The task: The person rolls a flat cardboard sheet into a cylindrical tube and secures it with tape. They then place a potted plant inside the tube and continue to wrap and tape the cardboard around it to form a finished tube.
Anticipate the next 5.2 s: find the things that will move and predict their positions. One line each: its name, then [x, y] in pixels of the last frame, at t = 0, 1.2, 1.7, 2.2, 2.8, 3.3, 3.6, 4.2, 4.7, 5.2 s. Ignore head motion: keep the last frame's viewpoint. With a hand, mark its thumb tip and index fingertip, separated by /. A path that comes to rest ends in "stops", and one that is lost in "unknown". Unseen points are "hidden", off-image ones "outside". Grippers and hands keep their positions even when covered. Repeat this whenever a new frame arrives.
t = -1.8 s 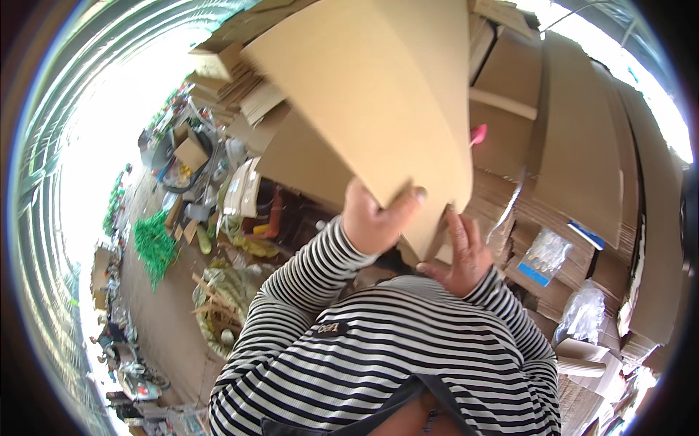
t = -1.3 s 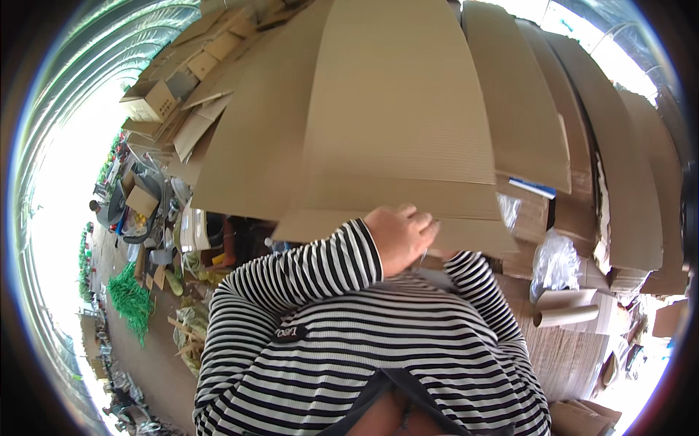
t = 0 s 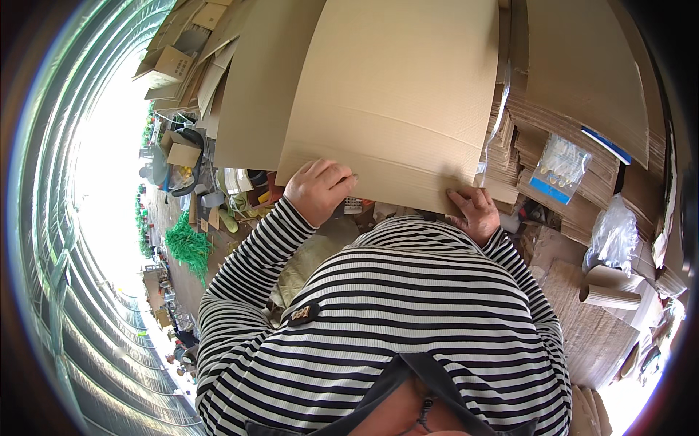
long brown cardboard sheet: [395, 98] [430, 14] [434, 13] [433, 4] [448, 4] outside outside outside outside outside
left hand: [346, 190]/[351, 179] [357, 64]/[370, 28] [374, 111]/[378, 72] [389, 64]/[377, 47] [393, 76]/[376, 33] [350, 80]/[344, 50] [340, 107]/[330, 81] [336, 51]/[326, 22] [334, 36]/[325, 4] [296, 17]/outside
right hand: [449, 218]/[450, 191] [565, 123]/[545, 106] [515, 139]/[546, 105] [518, 114]/[524, 104] [513, 134]/[533, 104] [479, 141]/[508, 119] [486, 123]/[516, 105] [525, 56]/[553, 27] [519, 3]/outside unknown

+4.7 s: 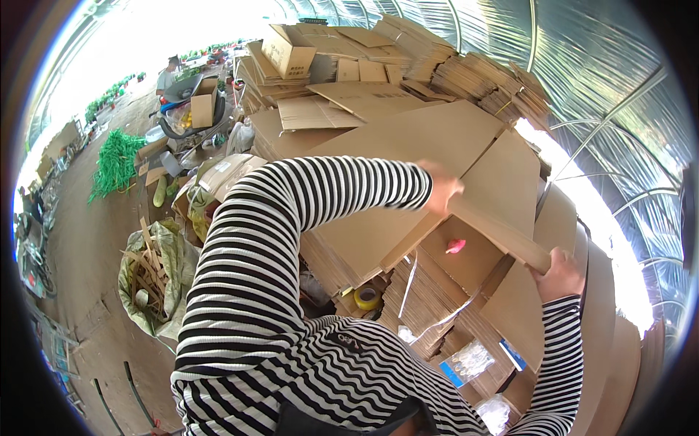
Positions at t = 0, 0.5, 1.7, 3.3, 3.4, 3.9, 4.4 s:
long brown cardboard sheet: [502, 196] [504, 192] [525, 207] [548, 282] [543, 282] [543, 276] [540, 269]
left hand: [446, 214]/[455, 194] [451, 192]/[464, 165] [452, 199]/[462, 181] [498, 309]/[508, 296] [499, 309]/[508, 297] [524, 295]/[522, 293] [525, 304]/[524, 294]
right hand: [528, 267]/[552, 262] [540, 256]/[564, 244] [539, 273]/[558, 258] [528, 332]/[537, 320] [523, 334]/[533, 319] [534, 312]/[535, 315] [544, 297]/[545, 302]

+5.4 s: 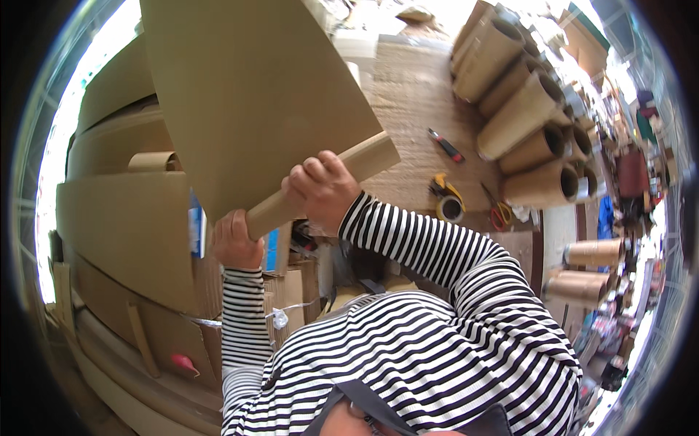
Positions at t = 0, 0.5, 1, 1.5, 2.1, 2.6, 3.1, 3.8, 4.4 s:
long brown cardboard sheet: [268, 109] [395, 119] [382, 133] [389, 152] [390, 139] [385, 125] [389, 120] [386, 129] [387, 109]
tape roll in yellow dispenser: [448, 202] [452, 205] [475, 214] [483, 210] stops
left hand: [252, 226]/[242, 210] [352, 188]/[359, 174] [350, 212]/[357, 199] [375, 218]/[372, 199] [394, 166]/[388, 167] [398, 148]/[390, 149] [396, 144]/[389, 146] [395, 137]/[388, 140] [403, 137]/[396, 136]
right hand: [302, 198]/[291, 181] [455, 210]/[466, 199] [477, 218]/[483, 210] [417, 213]/[416, 194] [410, 158]/[414, 156] [409, 144]/[411, 142] [429, 140]/[430, 134] [421, 135]/[422, 129] [414, 161]/[412, 142]

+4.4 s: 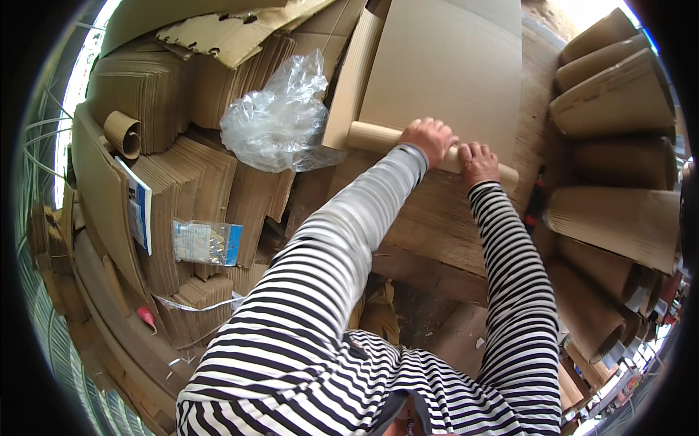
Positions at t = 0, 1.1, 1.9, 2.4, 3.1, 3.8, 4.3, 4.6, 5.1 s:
long brown cardboard sheet: [442, 93] [440, 136] [446, 104] [435, 149] [440, 143] [442, 121] [427, 210] [432, 194] [441, 176]
left hand: [450, 144]/[441, 138] [429, 186]/[422, 182] [449, 134]/[437, 135] [425, 239]/[427, 217] [436, 188]/[427, 181] [440, 139]/[430, 142] [417, 268]/[416, 250] [429, 225]/[424, 215] [440, 182]/[433, 176]
right hand: [456, 177]/[463, 151] [448, 184]/[457, 183] [450, 155]/[458, 142] [427, 239]/[436, 217] [448, 186]/[455, 186] [446, 179]/[450, 143] [417, 272]/[431, 247] [443, 209]/[452, 212] [459, 163]/[465, 169]

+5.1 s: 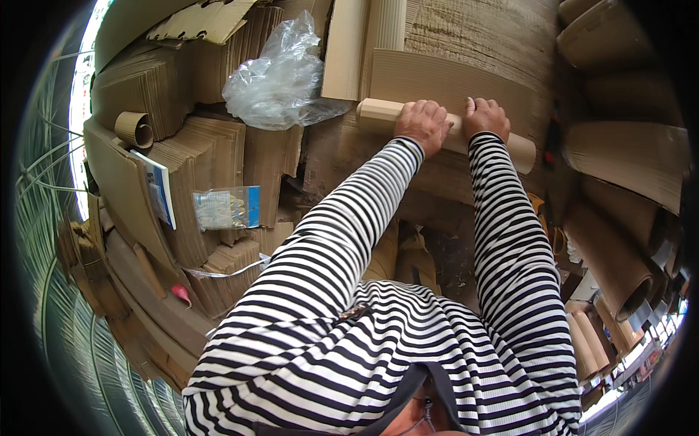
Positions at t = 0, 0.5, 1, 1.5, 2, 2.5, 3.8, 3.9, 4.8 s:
long brown cardboard sheet: [450, 114] [447, 100] [452, 84] [458, 72] [458, 72] [455, 57] [471, 94] [467, 65] [403, 142]
left hand: [449, 120]/[441, 115] [446, 88]/[439, 86] [447, 63]/[440, 61] [449, 47]/[440, 48] [457, 61]/[450, 35] [444, 62]/[452, 26] [456, 120]/[448, 56] [452, 108]/[433, 52] [382, 162]/[385, 155]
right hand: [468, 100]/[475, 106] [464, 83]/[469, 86] [467, 59]/[472, 63] [466, 44]/[472, 52] [467, 43]/[473, 49] [464, 23]/[469, 27] [447, 29]/outside [431, 24]/outside [448, 165]/[430, 116]

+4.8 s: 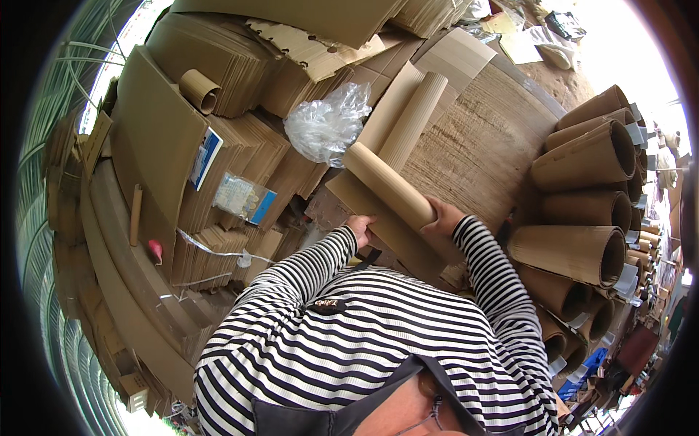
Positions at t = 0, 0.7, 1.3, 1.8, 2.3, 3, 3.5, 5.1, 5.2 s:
long brown cardboard sheet: [393, 207] [392, 219] [443, 173] [477, 137] [479, 128] stops
curled corrugated cardboard piece: [402, 114] [410, 114] [543, 81] [423, 188] [416, 183] [414, 191] [417, 189] stops
left hand: [374, 215]/[377, 211] [379, 244]/[380, 239] [406, 190]/[403, 188] [385, 209]/[377, 209] [424, 232]/[422, 231] [406, 224]/[426, 198] [411, 225]/[428, 198] [420, 219]/[442, 196] [420, 218]/[442, 195]
right hand: [422, 231]/[422, 195] [399, 151]/[411, 149] [533, 145]/[536, 136] [462, 217]/[470, 197] [447, 215]/[449, 192] [471, 184]/[470, 172] [475, 173]/[475, 166] [479, 159]/[483, 156] [479, 158]/[484, 155]

